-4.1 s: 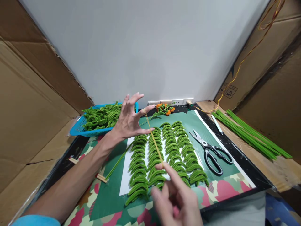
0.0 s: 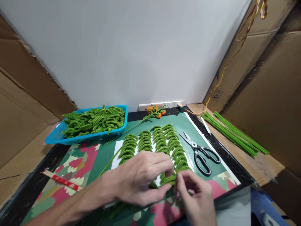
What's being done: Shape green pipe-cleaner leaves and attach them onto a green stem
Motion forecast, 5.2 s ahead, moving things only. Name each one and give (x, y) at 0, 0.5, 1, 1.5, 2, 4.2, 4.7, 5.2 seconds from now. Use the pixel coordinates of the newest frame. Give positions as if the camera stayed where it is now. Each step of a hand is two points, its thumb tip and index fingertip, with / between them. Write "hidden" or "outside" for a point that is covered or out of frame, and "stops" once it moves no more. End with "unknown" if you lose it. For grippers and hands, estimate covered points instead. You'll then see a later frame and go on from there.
green pipe cleaner: (110, 161) (110, 161) (110, 161) (110, 161) (110, 161) (110, 161) (100, 171) (126, 170)
left hand: (167, 180)/(168, 180) (143, 132)/(124, 149) (140, 126)/(141, 127) (108, 139)/(106, 153) (105, 142)/(101, 156) (110, 148)/(117, 146) (105, 167)/(101, 172) (129, 154)/(124, 163)
right hand: (179, 172)/(176, 182) (235, 149)/(234, 151) (213, 155)/(212, 160) (217, 161)/(216, 164) (219, 163)/(220, 166) unknown

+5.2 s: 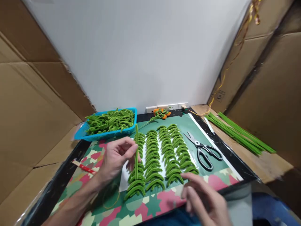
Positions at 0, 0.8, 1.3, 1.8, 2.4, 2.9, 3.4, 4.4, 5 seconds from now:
green pipe cleaner: (137, 153) (196, 190) (199, 191) (194, 198) (191, 197) (195, 202) (203, 207) (207, 205) (200, 207)
left hand: (138, 146)/(135, 154) (188, 215)/(186, 214) (185, 201)/(187, 199) (187, 201)/(187, 193) (187, 195)/(186, 198) (192, 206)/(189, 202) (191, 203)/(189, 203) (199, 224)/(197, 219) (192, 203)/(190, 215)
right hand: (193, 196)/(186, 177) (198, 178)/(194, 181) (200, 186)/(195, 171) (204, 197)/(188, 179) (206, 201)/(189, 181) (208, 202)/(191, 181) (211, 212)/(208, 192) (210, 207)/(213, 197) (210, 209)/(213, 205)

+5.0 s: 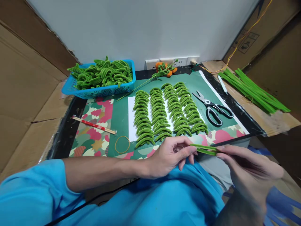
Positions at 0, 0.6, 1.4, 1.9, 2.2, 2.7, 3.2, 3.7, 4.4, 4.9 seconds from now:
green pipe cleaner: (205, 149) (201, 146) (201, 146) (201, 146) (201, 147) (200, 144) (197, 145) (200, 150) (195, 148) (194, 154)
left hand: (200, 146)/(194, 155) (194, 141)/(191, 152) (193, 140)/(189, 153) (195, 144)/(189, 153) (193, 143)/(188, 152) (191, 139)/(186, 149) (189, 138)/(183, 149) (194, 146)/(189, 157) (196, 148)/(194, 154) (200, 149)/(194, 156)
right hand: (214, 150)/(219, 147) (214, 146)/(214, 150) (214, 146)/(217, 149) (215, 146)/(216, 151) (217, 147)/(216, 152) (210, 146)/(214, 145) (211, 148)/(217, 160) (211, 151)/(215, 152) (203, 144)/(202, 141) (204, 143)/(202, 134)

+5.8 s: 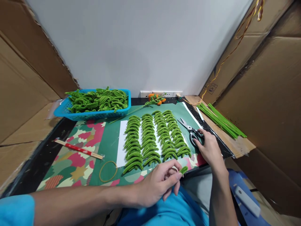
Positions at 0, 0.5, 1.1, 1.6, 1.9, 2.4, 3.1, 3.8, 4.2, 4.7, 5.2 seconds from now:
green pipe cleaner: (183, 171) (179, 167) (165, 131) (167, 130) (166, 129) (165, 131) (172, 140) (174, 146) (174, 145) (175, 148) (173, 149)
black and white scissors: (192, 131) (202, 135) (197, 165) (180, 173) (174, 176) (174, 171) (177, 165) (180, 164) (180, 162) (182, 163) (180, 165)
left hand: (186, 173)/(181, 177) (183, 170)/(180, 170) (174, 133)/(165, 131) (173, 132)/(168, 132) (173, 133)/(169, 132) (170, 133)/(168, 132) (170, 143)/(173, 143) (173, 147)/(174, 148) stops
right hand: (195, 137)/(197, 130) (202, 145)/(210, 142) (191, 180)/(183, 156) (179, 201)/(159, 168) (177, 205)/(156, 173) (173, 194)/(156, 169) (167, 177)/(161, 163) (173, 176)/(163, 162) (172, 176)/(163, 164) (181, 172)/(166, 166) (165, 180)/(166, 164)

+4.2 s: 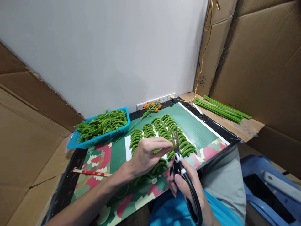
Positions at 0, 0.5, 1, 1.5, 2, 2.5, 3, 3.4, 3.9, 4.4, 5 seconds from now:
left hand: (171, 149)/(176, 149) (172, 151)/(176, 151) (170, 150)/(175, 151) (171, 149)/(174, 152) (171, 151)/(175, 156) (171, 150)/(173, 154) (168, 149)/(174, 153) (169, 150)/(174, 154) (168, 150)/(175, 152) (168, 148)/(173, 151) (165, 145)/(169, 148)
right hand: (175, 178)/(169, 168) (182, 172)/(170, 169) (168, 184)/(170, 167) (171, 186)/(171, 171) (174, 189)/(174, 176) (173, 182)/(173, 171) (176, 179)/(170, 170) (174, 182)/(173, 171) (173, 182)/(173, 174) (175, 179)/(170, 162) (167, 181)/(168, 165)

